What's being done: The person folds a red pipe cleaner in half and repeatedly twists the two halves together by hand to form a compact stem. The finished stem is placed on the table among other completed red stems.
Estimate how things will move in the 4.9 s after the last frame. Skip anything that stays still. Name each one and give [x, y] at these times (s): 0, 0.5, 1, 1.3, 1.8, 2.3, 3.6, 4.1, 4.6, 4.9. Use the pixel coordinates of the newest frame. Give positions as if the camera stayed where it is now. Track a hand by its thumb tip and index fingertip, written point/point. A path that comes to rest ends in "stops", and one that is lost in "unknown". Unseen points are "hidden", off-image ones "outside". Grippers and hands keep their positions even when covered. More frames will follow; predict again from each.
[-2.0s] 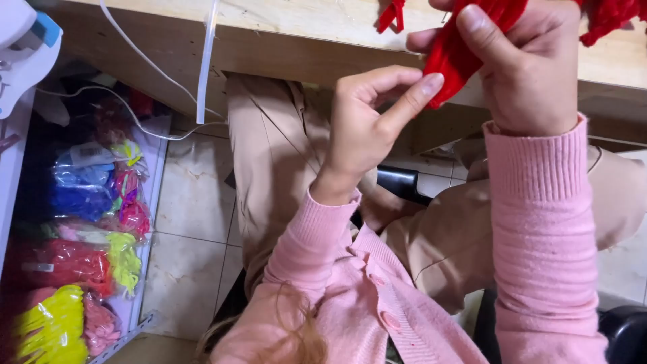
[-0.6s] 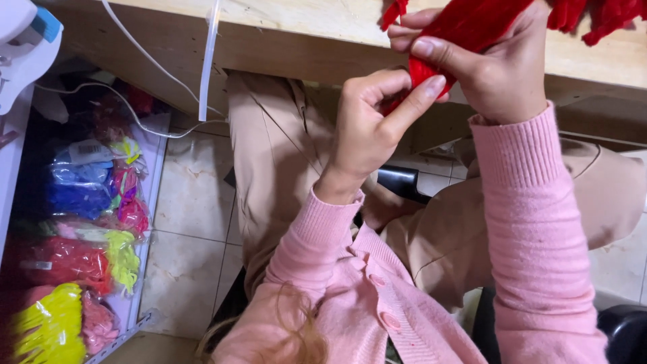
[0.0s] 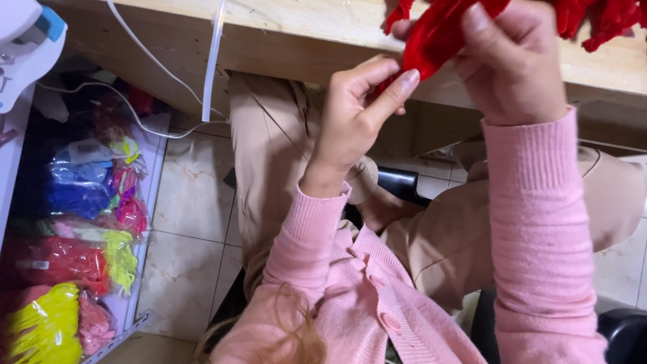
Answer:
red pipe cleaner petal bundle: [445, 30] [451, 31] [456, 30] [460, 32] [456, 39] [444, 26] [411, 76] [410, 81] stops
left hand: [414, 79]/[420, 91] [420, 76]/[409, 106] [426, 79]/[417, 105] [428, 82]/[436, 87] [434, 89]/[444, 103] [419, 72]/[422, 88] [399, 51]/[395, 51] [399, 47]/[395, 71] [395, 52]/[392, 74] [386, 47]/[387, 68]
right hand: [466, 13]/[435, 24] [485, 5]/[474, 48] [448, 11]/[438, 40] [411, 55]/[413, 43] [408, 57]/[405, 47] [442, 36]/[415, 23] [393, 121]/[394, 117] [404, 128]/[392, 125] [406, 133]/[399, 131] [409, 133]/[395, 129]

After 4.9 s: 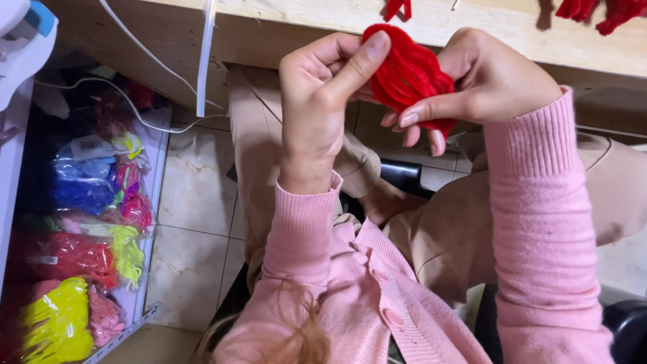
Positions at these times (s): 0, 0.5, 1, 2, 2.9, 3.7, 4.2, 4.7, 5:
left hand: [382, 40]/[384, 62] [397, 46]/[401, 48] [394, 43]/[396, 47] [405, 64]/[397, 47] [385, 47]/[392, 48] [380, 48]/[384, 47] [380, 41]/[381, 62] [400, 54]/[400, 43] [396, 54]/[396, 48]
right hand: [408, 130]/[394, 125] [412, 117]/[393, 113] [409, 122]/[389, 108] [397, 112]/[404, 125] [403, 108]/[392, 98] [399, 102]/[398, 100] [392, 122]/[396, 125] [396, 119]/[400, 123] [397, 124]/[399, 126]

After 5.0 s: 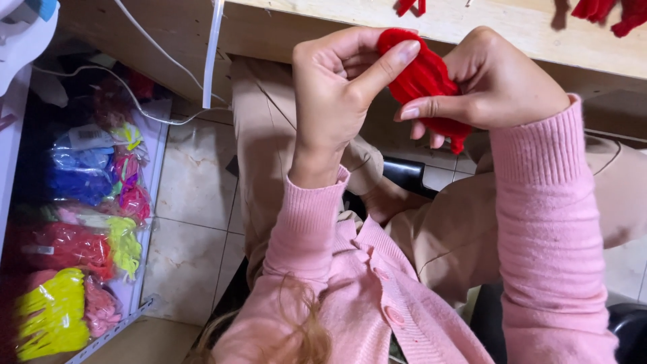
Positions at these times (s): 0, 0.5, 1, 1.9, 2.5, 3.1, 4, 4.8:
red pipe cleaner petal bundle: [425, 84] [415, 80] [414, 70] [506, 19] [511, 23] [507, 19] [485, 26] [491, 26]
left hand: [413, 48]/[413, 41] [397, 30]/[399, 61] [390, 18]/outside [461, 71]/[466, 66] [460, 79]/[460, 93] [465, 71]/[471, 75] [454, 82]/[446, 103] [458, 86]/[458, 81]
right hand: [408, 120]/[410, 122] [400, 122]/[405, 122] [402, 112]/[400, 107] outside [475, 29]/outside [466, 24]/[450, 2] [433, 46]/[427, 43] [464, 25]/[440, 34]

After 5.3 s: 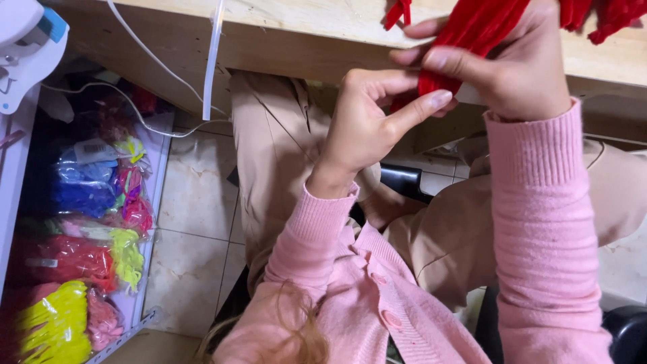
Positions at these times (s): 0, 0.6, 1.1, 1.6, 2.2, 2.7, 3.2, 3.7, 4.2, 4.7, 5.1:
red pipe cleaner petal bundle: [470, 35] [468, 31] [470, 38] [452, 19] [442, 31] [410, 53] [405, 48] [404, 66] [412, 63] [413, 61] [415, 68]
left hand: [446, 98]/[450, 93] [446, 95]/[448, 97] [457, 97]/[455, 114] [441, 79]/[444, 81] [403, 44]/[383, 10] [425, 38]/[411, 66] [408, 29]/[380, 73] [407, 25]/[406, 53] [404, 26]/[397, 57] [397, 16]/[397, 53] [394, 25]/[388, 71]
right hand: [421, 52]/[424, 43] [455, 27]/[440, 8] [423, 57]/[423, 44] [427, 50]/[413, 24] [426, 53]/[426, 61] [400, 89]/[403, 97] [407, 62]/[421, 84] [399, 106]/[398, 99] [400, 105]/[395, 113] [404, 104]/[389, 104] [413, 110]/[405, 117]

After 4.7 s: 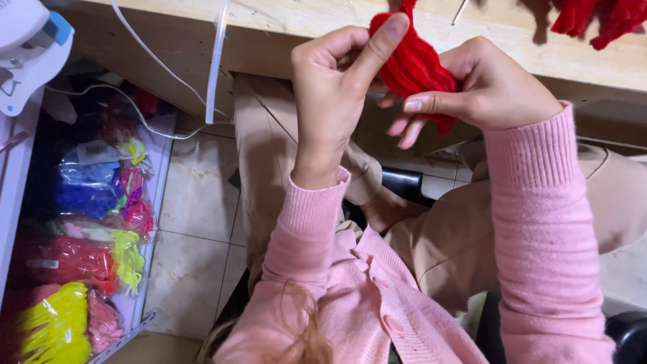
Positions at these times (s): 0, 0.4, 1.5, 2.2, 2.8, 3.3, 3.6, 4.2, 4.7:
red pipe cleaner petal bundle: [414, 69] [417, 76] [407, 75] [417, 86] [483, 28] [496, 31] [501, 27] [477, 24] [475, 33]
left hand: [399, 24]/[399, 61] [396, 34]/[390, 79] [398, 53]/[396, 49] [406, 54]/[411, 64] [383, 31]/[382, 16] [462, 93]/[467, 67] [464, 99]/[469, 102] [441, 89]/[452, 101] [444, 96]/[447, 95]
right hand: [405, 111]/[390, 110] [414, 116]/[406, 123] [400, 110]/[398, 123] [407, 130]/[391, 119] [450, 26]/[439, 17] [456, 42]/[448, 36] [460, 40]/[454, 1] [446, 46]/[423, 14] [428, 72]/[426, 48]

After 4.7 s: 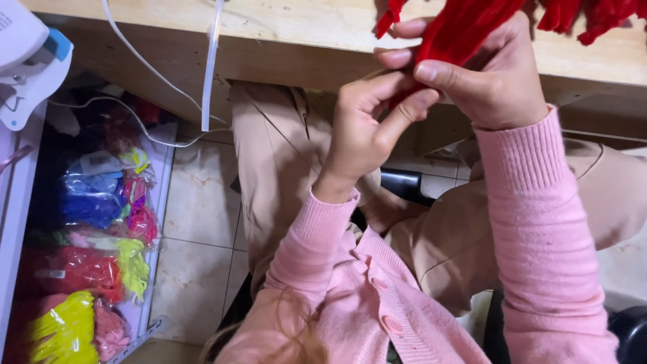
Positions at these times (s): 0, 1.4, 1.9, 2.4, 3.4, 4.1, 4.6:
red pipe cleaner petal bundle: [457, 32] [459, 35] [444, 33] [442, 35] [439, 41] [423, 37] [436, 35]
left hand: [430, 94]/[434, 93] [423, 96]/[428, 89] [428, 103]/[432, 105] [428, 103]/[432, 107] [415, 98]/[413, 126] [385, 71]/[400, 113] [426, 97]/[409, 126]
right hand: [414, 72]/[411, 48] outside/[451, 19] [454, 26]/[445, 13] [446, 29]/[433, 18] [386, 69]/[392, 66] [395, 39]/[376, 50] [397, 62]/[390, 51]

